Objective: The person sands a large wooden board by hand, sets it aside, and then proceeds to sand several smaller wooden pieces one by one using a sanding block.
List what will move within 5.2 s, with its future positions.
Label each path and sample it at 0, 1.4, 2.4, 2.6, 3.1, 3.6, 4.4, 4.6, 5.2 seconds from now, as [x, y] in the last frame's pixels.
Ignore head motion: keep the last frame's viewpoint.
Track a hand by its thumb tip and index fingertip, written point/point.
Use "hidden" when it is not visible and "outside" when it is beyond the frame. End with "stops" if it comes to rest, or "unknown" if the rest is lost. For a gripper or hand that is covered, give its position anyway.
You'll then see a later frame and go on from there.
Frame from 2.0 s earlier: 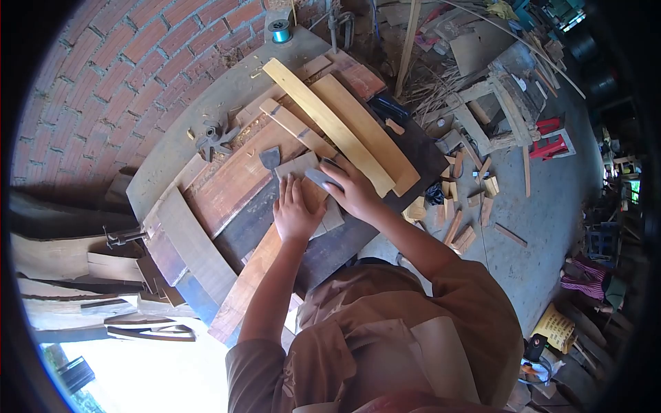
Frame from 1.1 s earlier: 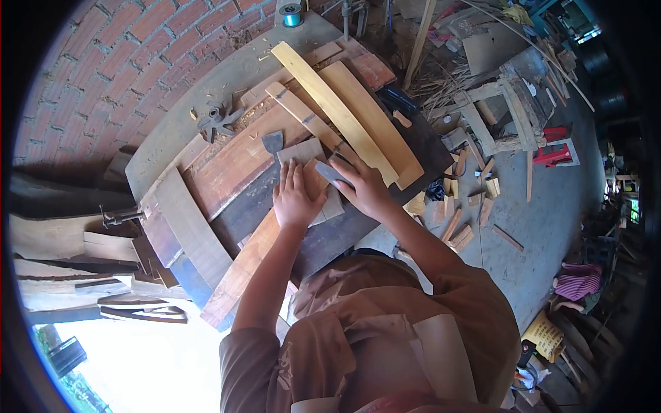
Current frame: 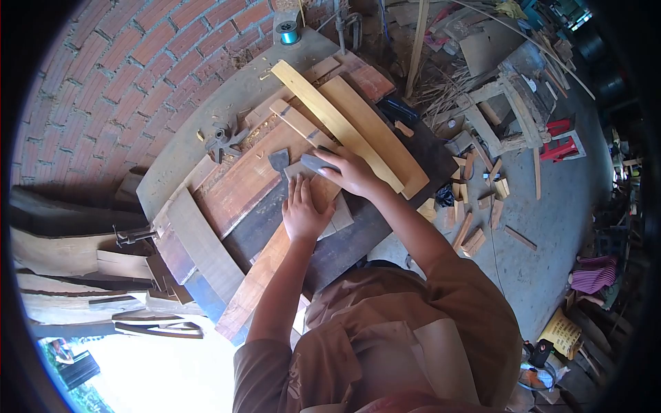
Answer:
long orange-brown wooden plank: [275, 251] [273, 256] [275, 255] [273, 259] [272, 256] [280, 240] [260, 235] [239, 227] [225, 239]
dark grey sanding block: [318, 165] [347, 188] [329, 165] [312, 157] [367, 179] [380, 187] [375, 184] [381, 175] [386, 156]
left hand: [332, 202]/[305, 178] [331, 203]/[304, 178] [334, 193]/[305, 169] [333, 194]/[305, 169] [331, 184]/[296, 164] [313, 211]/[286, 205] [280, 224]/[253, 214] [253, 211]/[230, 211] [229, 228]/[217, 231]
right hand: [325, 170]/[317, 149] [348, 197]/[341, 175] [333, 174]/[323, 154] [319, 167]/[308, 148] [371, 187]/[371, 165] [381, 193]/[383, 169] [374, 191]/[376, 166] [379, 183]/[390, 154] [383, 165]/[399, 137]

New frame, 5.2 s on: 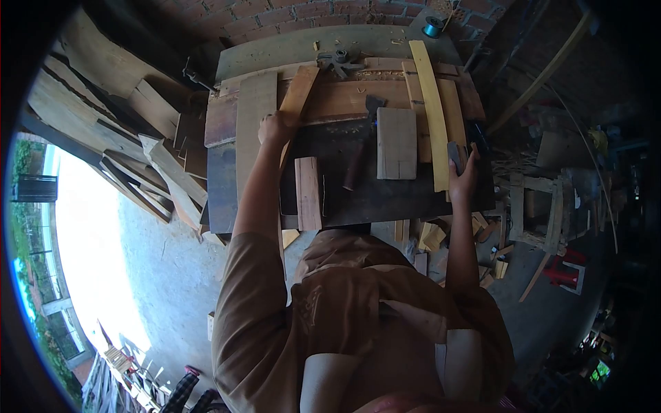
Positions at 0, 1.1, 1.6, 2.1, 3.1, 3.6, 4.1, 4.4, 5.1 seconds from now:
long orange-brown wooden plank: [279, 134] [273, 160] [272, 159] [272, 152] [281, 132] stops
dark grey sanding block: [456, 157] [436, 148] [437, 149] [440, 156] [420, 163] [419, 129] [421, 143] [424, 110] [421, 132]
left hand: [298, 124]/[283, 121] [277, 190]/[258, 174] [279, 189]/[255, 175] [291, 186]/[266, 173] [405, 128]/[401, 109] [402, 124]/[404, 107] stops
right hand: [451, 161]/[474, 150] [430, 152]/[448, 138] [430, 153]/[447, 139] [435, 160]/[452, 152] [416, 173]/[429, 156] [417, 137]/[430, 122] [417, 154]/[430, 135] [421, 120]/[431, 107] [418, 144]/[429, 124]

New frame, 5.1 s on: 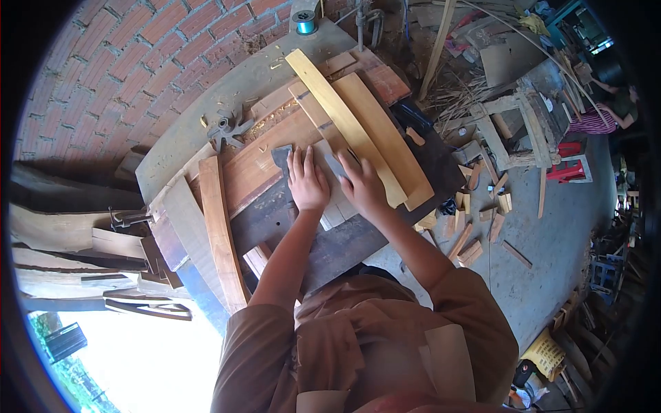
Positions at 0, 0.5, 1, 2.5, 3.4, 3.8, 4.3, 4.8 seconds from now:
long orange-brown wooden plank: [220, 229] [220, 229] [220, 229] [220, 229] [220, 229] [220, 229] [225, 254] [228, 255]
dark grey sanding block: [340, 166] [323, 122] [329, 133] [350, 178] [383, 211] [430, 218] [414, 204] [402, 208]
thick grey-brown wooden block: [330, 185] [332, 185] [332, 185] [330, 183] [322, 176] [317, 173] stops
left hand: [316, 167]/[308, 147] [317, 167]/[308, 147] [317, 167]/[309, 147] [318, 166]/[308, 146] [332, 155]/[290, 136] [300, 169]/[263, 151] [236, 250]/[197, 253] [236, 255]/[216, 255]
right hand: [344, 179]/[343, 153] [326, 133]/[327, 111] [331, 144]/[334, 121] [352, 194]/[350, 168] [380, 217]/[394, 191] [425, 226]/[442, 205] [411, 210]/[422, 187] [399, 213]/[407, 188]

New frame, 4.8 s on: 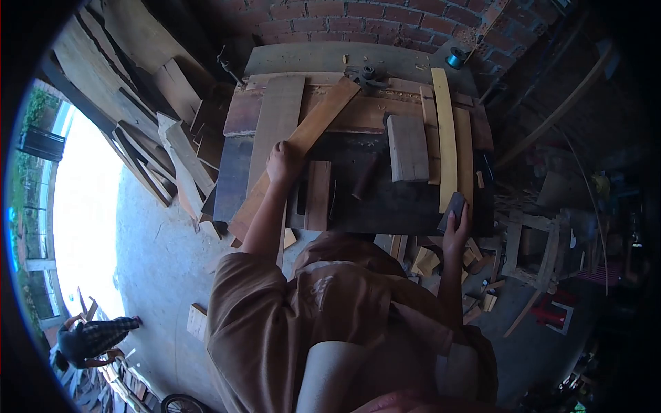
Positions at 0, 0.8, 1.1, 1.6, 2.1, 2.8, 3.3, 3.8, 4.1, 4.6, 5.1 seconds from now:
long orange-brown wooden plank: [287, 158] [336, 168] [343, 169] [346, 162] [346, 157] [351, 155] [346, 156] stops
dark grey sanding block: [453, 211] [451, 214] [449, 208] [457, 178] [434, 131] [431, 122] [431, 122] [437, 130] [442, 169] [434, 125] [433, 122]
left hand: [304, 157]/[286, 145] [338, 182]/[337, 149] [370, 173]/[366, 137] [414, 173]/[418, 139] [423, 163]/[419, 131] [425, 167]/[422, 130] [421, 159]/[422, 129] [420, 159]/[420, 130] unknown
right hand: [450, 212]/[465, 200] [449, 216]/[464, 208] [446, 211]/[462, 201] [455, 183]/[468, 167] [432, 140]/[438, 123] [427, 132]/[433, 116] [429, 133]/[434, 116] [439, 138]/[446, 121] [441, 171]/[448, 155] [437, 132]/[440, 117] [433, 129]/[436, 112]

